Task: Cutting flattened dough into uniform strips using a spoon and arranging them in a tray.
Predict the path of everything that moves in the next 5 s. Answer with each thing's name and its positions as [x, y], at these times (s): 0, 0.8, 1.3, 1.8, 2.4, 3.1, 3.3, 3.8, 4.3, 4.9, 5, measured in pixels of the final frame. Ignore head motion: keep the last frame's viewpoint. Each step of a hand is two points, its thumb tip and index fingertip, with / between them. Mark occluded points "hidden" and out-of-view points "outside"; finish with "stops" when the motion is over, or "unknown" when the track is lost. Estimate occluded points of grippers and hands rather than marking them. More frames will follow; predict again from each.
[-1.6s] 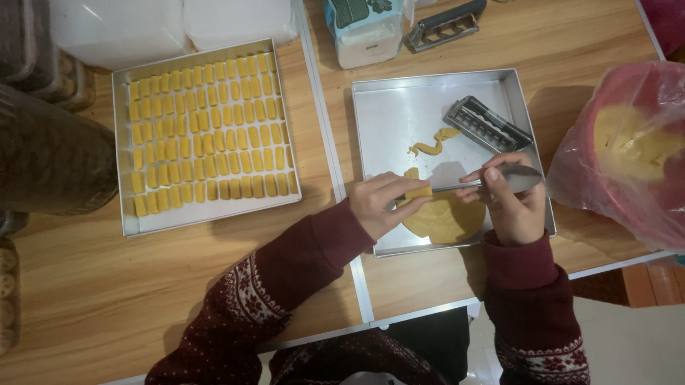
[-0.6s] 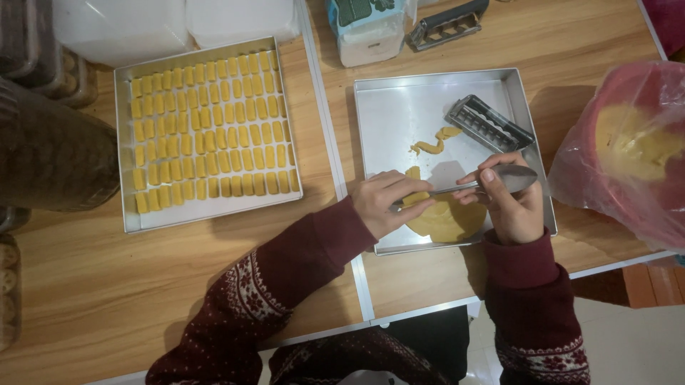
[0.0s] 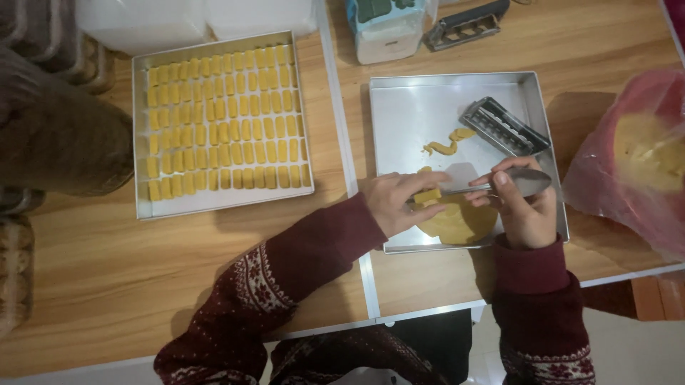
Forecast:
metal spoon: [493, 187] [504, 183] [498, 180] [502, 179] [500, 183] [498, 185] [500, 185] [499, 184] [500, 184] [511, 173] [510, 175]
small yellow dough strip: [427, 197] [428, 188] [251, 171] [162, 205] [164, 209] stops
left hand: [444, 208]/[449, 182] [438, 199]/[439, 183] [256, 182]/[253, 159] [163, 211]/[158, 200] [168, 208]/[156, 207] [170, 210]/[153, 203] [164, 209]/[154, 202] [128, 204]/[132, 203] [145, 216]/[158, 212] [184, 189]/[188, 176] [252, 185]/[257, 165]
right hand: [499, 173]/[496, 166] [513, 171]/[518, 169] [518, 168]/[525, 166] [525, 168]/[521, 162] [523, 169]/[520, 164] [516, 169]/[515, 167] [520, 169]/[518, 165] [519, 169]/[516, 166] [519, 170]/[520, 166] [515, 175]/[526, 171] [517, 180]/[524, 178]

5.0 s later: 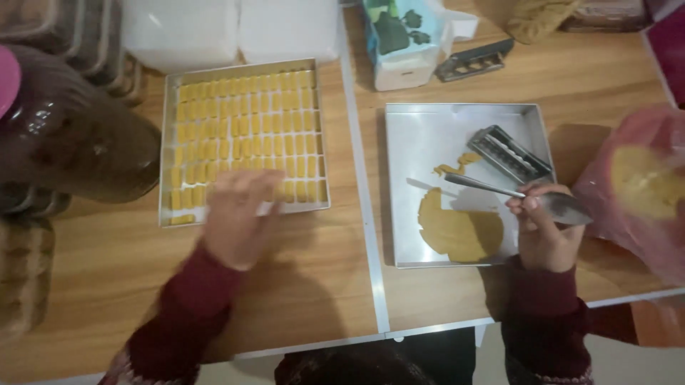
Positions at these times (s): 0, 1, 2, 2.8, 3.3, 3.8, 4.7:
metal spoon: [520, 196] [584, 174] [494, 187] [485, 194] [476, 210] [477, 222] [470, 222]
left hand: [281, 195]/[286, 177] [435, 178]/[450, 170] [420, 183]/[439, 184] [423, 182]/[441, 185] [419, 187]/[442, 177] [418, 185]/[442, 167] [419, 185]/[440, 167]
right hand: [527, 201]/[533, 199] [548, 170]/[528, 169] [468, 191]/[464, 193] [462, 196]/[459, 201] [461, 203]/[446, 207] [464, 217]/[449, 213] [463, 220]/[449, 210]

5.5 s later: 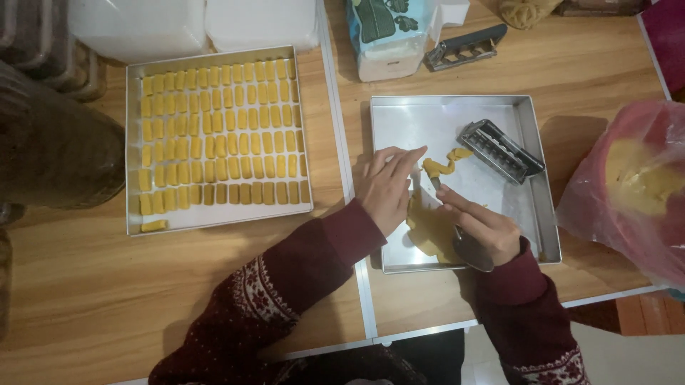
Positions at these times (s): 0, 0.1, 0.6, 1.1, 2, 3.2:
metal spoon: [458, 221] [459, 221] [503, 235] [501, 229] [496, 193] [495, 198]
small yellow dough strip: [431, 169] [431, 168] [434, 187] [426, 192] stops
left hand: [403, 182]/[424, 154] [403, 181]/[419, 146] [432, 216]/[437, 149] [428, 200]/[433, 184] [432, 199]/[436, 170] [446, 201]/[439, 160]
right hand: [452, 216]/[438, 209] [452, 214]/[440, 207] [490, 231]/[466, 215] [482, 237]/[488, 215] [525, 177]/[523, 169] [514, 181]/[513, 180]

